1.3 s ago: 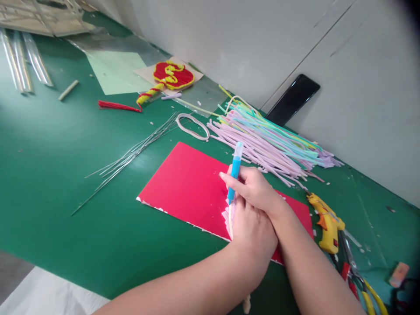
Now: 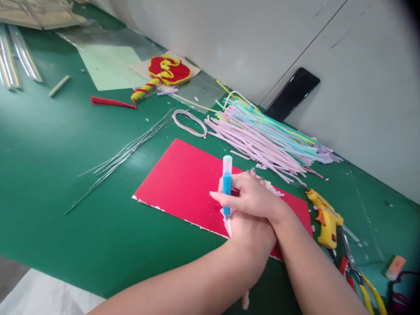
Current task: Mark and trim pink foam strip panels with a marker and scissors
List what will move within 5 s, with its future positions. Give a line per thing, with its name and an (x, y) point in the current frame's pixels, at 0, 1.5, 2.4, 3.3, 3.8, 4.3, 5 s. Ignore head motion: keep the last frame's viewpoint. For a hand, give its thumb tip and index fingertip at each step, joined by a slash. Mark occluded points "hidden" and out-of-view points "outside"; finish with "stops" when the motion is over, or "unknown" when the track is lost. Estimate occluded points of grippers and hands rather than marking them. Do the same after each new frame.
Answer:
blue marker pen: (227, 186) (233, 176) (243, 178) (244, 176) (235, 182) (233, 184) (398, 274)
left hand: (258, 207)/(262, 190) (259, 208)/(257, 191) (262, 209)/(259, 193) (263, 207)/(259, 191) (259, 213)/(258, 195) (257, 211)/(256, 192) (272, 206)/(264, 178)
right hand: (212, 192)/(230, 201) (216, 180)/(231, 192) (218, 182)/(235, 188) (220, 176)/(234, 184) (217, 192)/(236, 197) (217, 190)/(235, 197) (367, 243)/(356, 246)

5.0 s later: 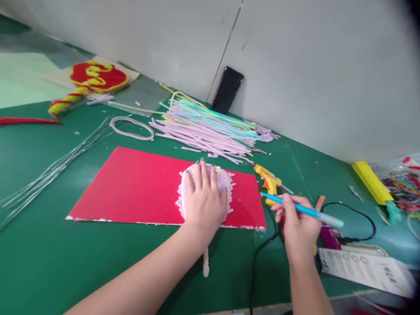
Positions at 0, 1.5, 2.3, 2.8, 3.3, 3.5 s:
blue marker pen: (301, 208) (195, 167) (178, 173) (180, 170) stops
right hand: (283, 194)/(281, 199) (171, 168)/(186, 182) (157, 176)/(169, 186) stops

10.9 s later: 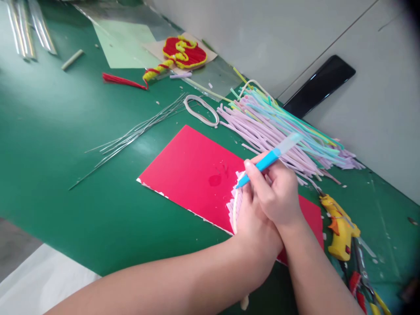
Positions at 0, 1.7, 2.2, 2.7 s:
blue marker pen: (268, 160) (256, 170) stops
right hand: (246, 164)/(247, 173) (233, 169)/(234, 173) (235, 166)/(235, 170) (235, 166)/(236, 170)

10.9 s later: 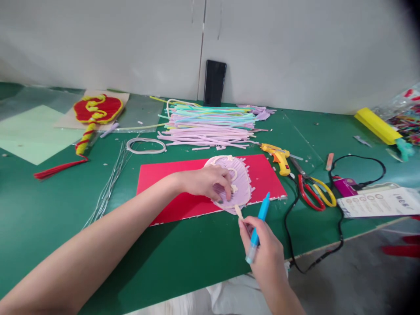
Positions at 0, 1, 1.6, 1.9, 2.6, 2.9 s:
blue marker pen: (259, 227) (274, 213) (206, 181) (204, 179) (255, 215) (245, 216)
pink pipe-cleaner fan with handle: (230, 185) (226, 176) stops
left hand: (221, 201)/(228, 202) (211, 161)/(217, 163) (177, 159)/(180, 165) (176, 162)/(179, 169) (220, 191)/(233, 188) (219, 192)/(232, 190)
right hand: (243, 224)/(241, 223) (261, 205)/(255, 195) (199, 176)/(200, 182) (196, 175)/(198, 181) (243, 207)/(241, 209) (235, 209)/(233, 210)

